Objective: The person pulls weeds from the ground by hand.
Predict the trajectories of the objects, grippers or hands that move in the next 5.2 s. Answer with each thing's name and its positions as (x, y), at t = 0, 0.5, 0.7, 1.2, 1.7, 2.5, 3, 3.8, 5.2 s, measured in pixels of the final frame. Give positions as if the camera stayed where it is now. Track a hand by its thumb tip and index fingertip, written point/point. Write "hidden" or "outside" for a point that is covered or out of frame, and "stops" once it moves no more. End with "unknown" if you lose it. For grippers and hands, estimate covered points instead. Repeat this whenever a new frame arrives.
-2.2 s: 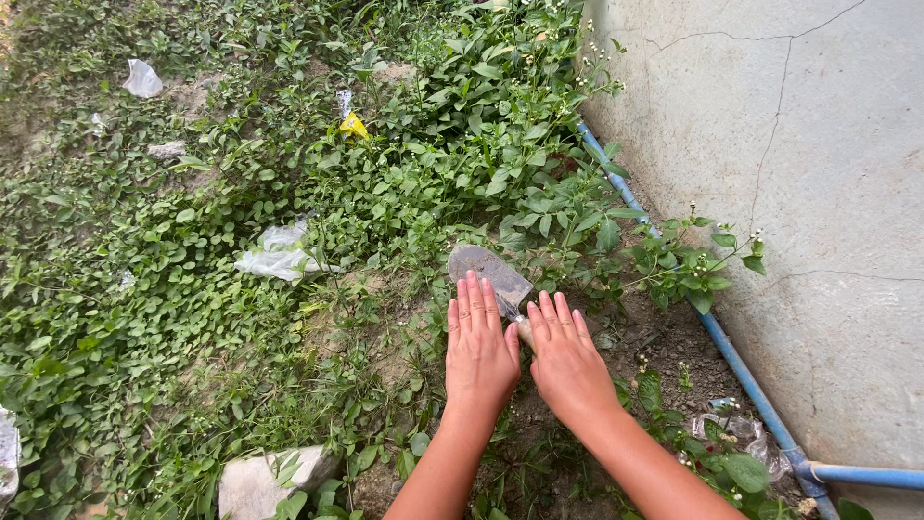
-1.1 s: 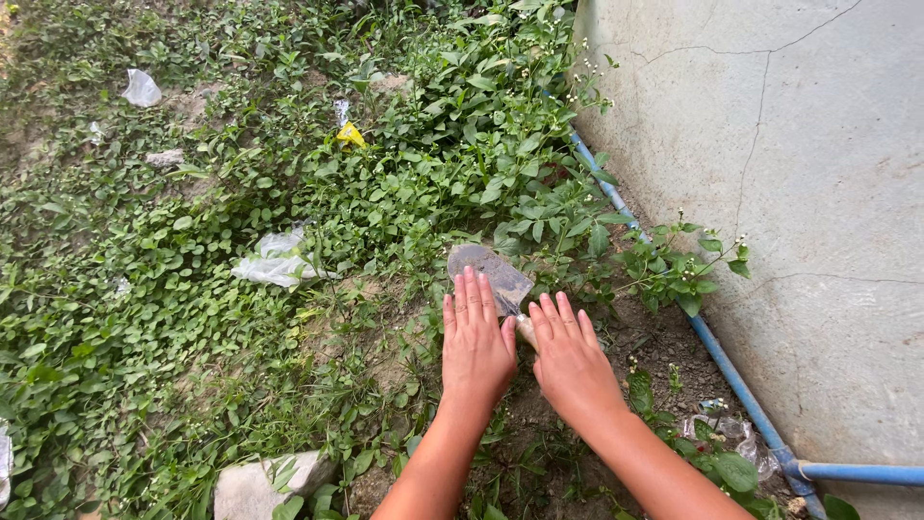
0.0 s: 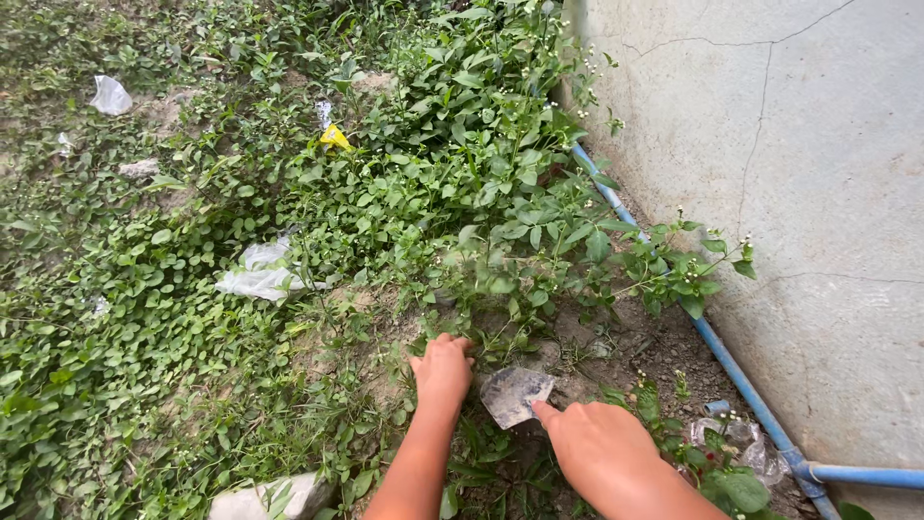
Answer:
metal garden trowel with wooden handle: (525, 403) (503, 390) (498, 392) (507, 404) (494, 397) (479, 393) (494, 390) (480, 383) (482, 406)
bunch of green weeds: hidden (460, 332) (460, 333) (455, 336) (416, 321) (448, 337) (436, 345) (425, 347) (429, 354)
left hand: (468, 363)/(468, 346) (454, 361)/(459, 345) (463, 360)/(463, 351) (460, 356)/(450, 352) (419, 338)/(420, 334) (450, 356)/(441, 352) (442, 353)/(432, 356) (427, 358)/(420, 355) (428, 366)/(423, 360)
right hand: (575, 436)/(540, 399) (536, 416)/(522, 395) (528, 428)/(518, 409) (560, 474)/(528, 415) (563, 449)/(513, 396) (520, 452)/(493, 404) (565, 437)/(517, 393) (532, 406)/(494, 378) (520, 445)/(495, 403)

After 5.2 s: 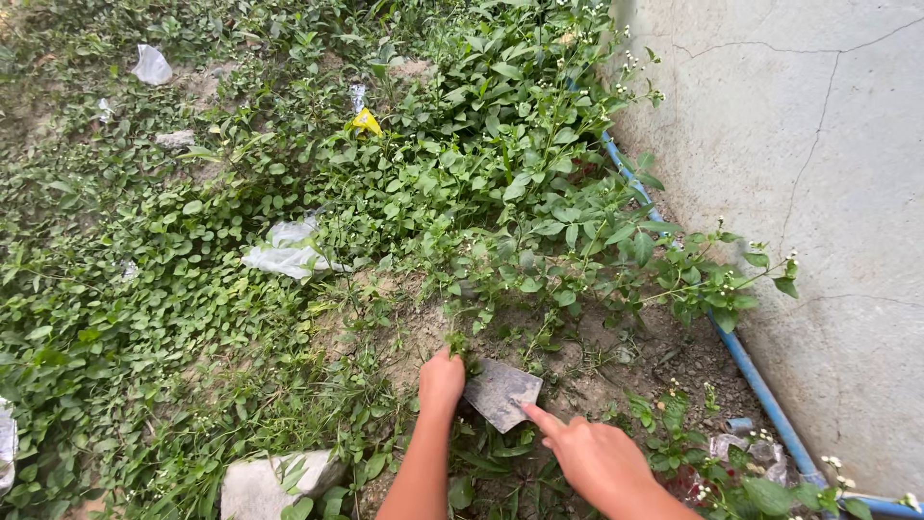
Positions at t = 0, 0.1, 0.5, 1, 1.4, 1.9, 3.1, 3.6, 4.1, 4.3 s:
metal garden trowel with wooden handle: (513, 400) (520, 394) (514, 361) (505, 346) (501, 351) (505, 358) (539, 384) (565, 390) (567, 388) (558, 397)
bunch of green weeds: (458, 344) (458, 341) (460, 328) (461, 315) (456, 313) (445, 315) (465, 332) (435, 333) (464, 356) (457, 358)
left hand: (456, 355)/(451, 349) (453, 349)/(453, 350) (464, 343)/(453, 318) (461, 329)/(449, 314) (459, 329)/(446, 312) (453, 329)/(444, 322) (455, 346)/(454, 338) (436, 345)/(429, 344) (462, 374)/(453, 379) (462, 370)/(454, 376)
right hand: (549, 443)/(526, 399) (556, 437)/(537, 399) (542, 398)/(528, 368) (534, 378)/(516, 351) (531, 405)/(512, 360) (529, 406)/(516, 366) (593, 374)/(586, 367) (613, 373)/(610, 369) (596, 364)/(595, 357) (552, 369)/(547, 363)

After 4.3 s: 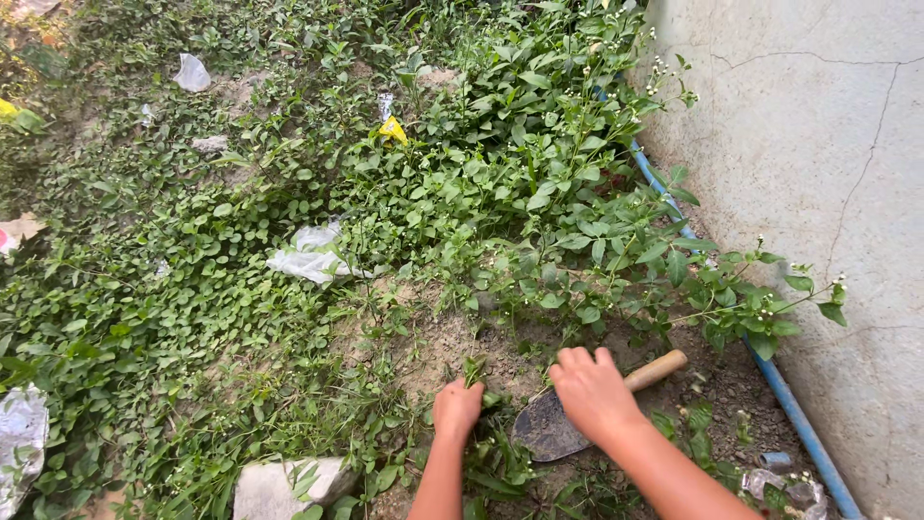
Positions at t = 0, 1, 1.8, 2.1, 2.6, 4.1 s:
metal garden trowel with wooden handle: (575, 416) (602, 400) stops
bunch of green weeds: (472, 371) (473, 374) (486, 363) (481, 358) (515, 346) (497, 350)
left hand: (477, 384)/(469, 389) (485, 390)/(470, 396) (487, 384)/(480, 372) (485, 377)/(470, 360) (502, 366)/(508, 345) (533, 383)/(483, 331)
right hand: (569, 387)/(564, 380) (545, 411)/(550, 410) (534, 359)/(530, 358) (526, 357)/(527, 357) (547, 358)/(549, 354) (525, 353)/(521, 345)

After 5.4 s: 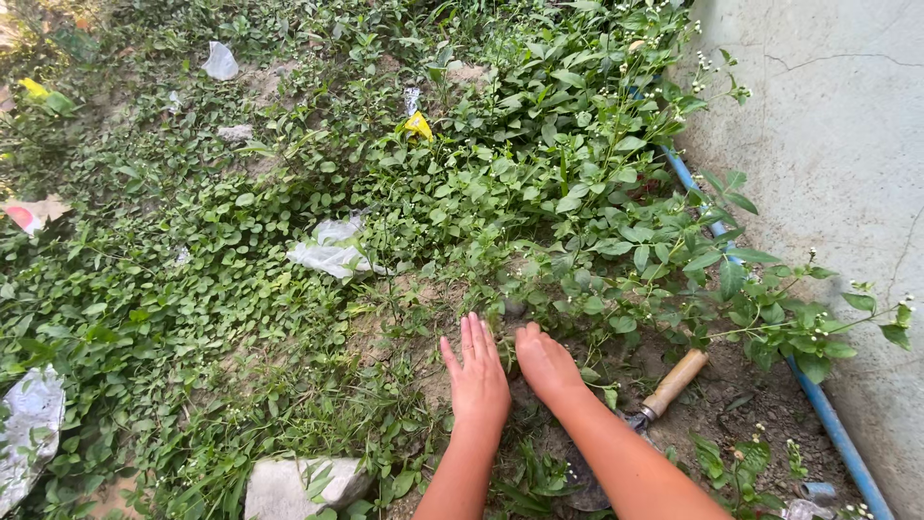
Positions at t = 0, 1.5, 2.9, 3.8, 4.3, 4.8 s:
metal garden trowel with wooden handle: (637, 423) (636, 452) (748, 381) (755, 412) stops
bunch of green weeds: (517, 347) (624, 414) (805, 421) (683, 382) (567, 401) (552, 404)
left hand: (488, 365)/(480, 321) (559, 381)/(538, 337) (801, 467)/(811, 411) (649, 391)/(634, 342) (540, 388)/(514, 350) (542, 398)/(525, 355)
right hand: (531, 348)/(528, 342) (677, 450)/(657, 426) (807, 442)/(815, 431) (712, 404)/(699, 366) (582, 417)/(568, 392) (586, 412)/(582, 408)

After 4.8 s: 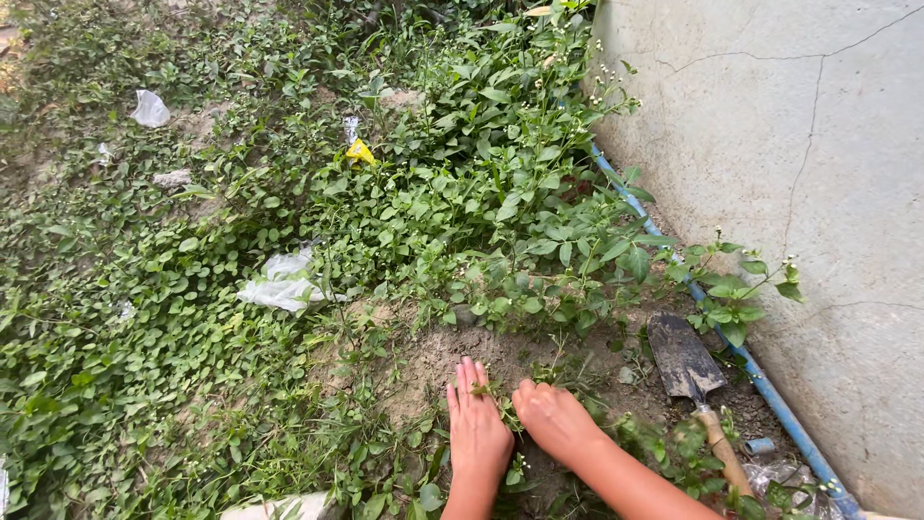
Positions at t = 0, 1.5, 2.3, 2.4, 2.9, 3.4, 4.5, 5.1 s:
bunch of green weeds: (504, 406) (568, 354) (512, 371) (533, 353) (537, 400) (539, 394) (556, 367) (585, 339)
left hand: (493, 401)/(472, 363) (503, 392)/(487, 363) (540, 407)/(479, 366) (542, 406)/(476, 361) (547, 441)/(493, 362) (561, 440)/(501, 357) (573, 435)/(511, 364) (566, 407)/(502, 357)
right hand: (536, 408)/(532, 405) (571, 368)/(567, 353) (541, 380)/(540, 367) (564, 372)/(554, 362) (562, 409)/(562, 404) (554, 421)/(560, 406) (582, 367)/(566, 354) (585, 353)/(582, 345)

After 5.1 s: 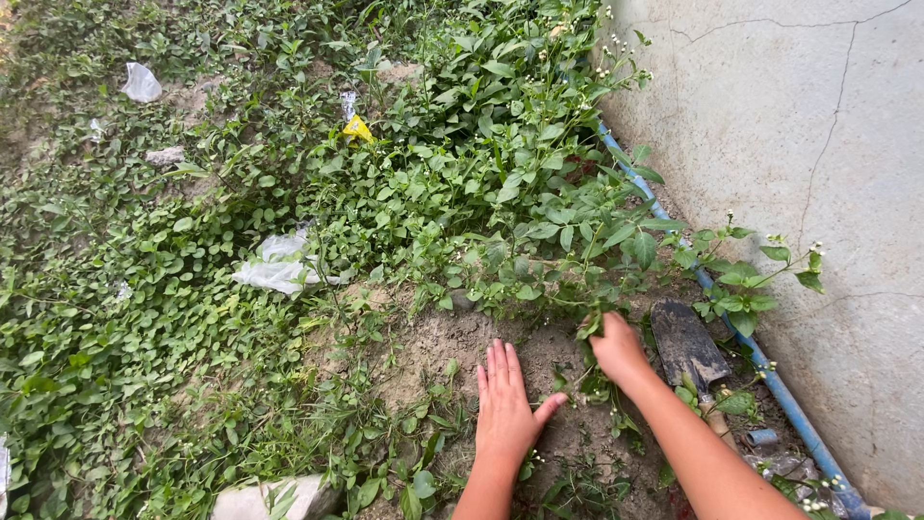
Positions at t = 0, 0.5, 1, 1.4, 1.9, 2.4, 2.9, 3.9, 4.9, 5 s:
bunch of green weeds: (591, 324) (508, 351) (542, 332) (517, 327) (515, 329) (519, 336) (505, 320) (510, 315) (596, 318) (594, 328)
left hand: (569, 394)/(503, 342) (536, 390)/(478, 326) (540, 377)/(480, 304) (539, 380)/(484, 306) (539, 379)/(486, 309) (534, 382)/(476, 312) (537, 380)/(472, 313) (534, 381)/(482, 309) (534, 383)/(490, 311) (532, 385)/(490, 313)
right hand: (589, 338)/(587, 330) (533, 349)/(522, 339) (574, 340)/(558, 325) (539, 330)/(534, 318) (537, 329)/(538, 321) (544, 347)/(539, 335) (523, 319)/(521, 303) (530, 308)/(524, 296) (622, 331)/(617, 324) (620, 340)/(611, 333)

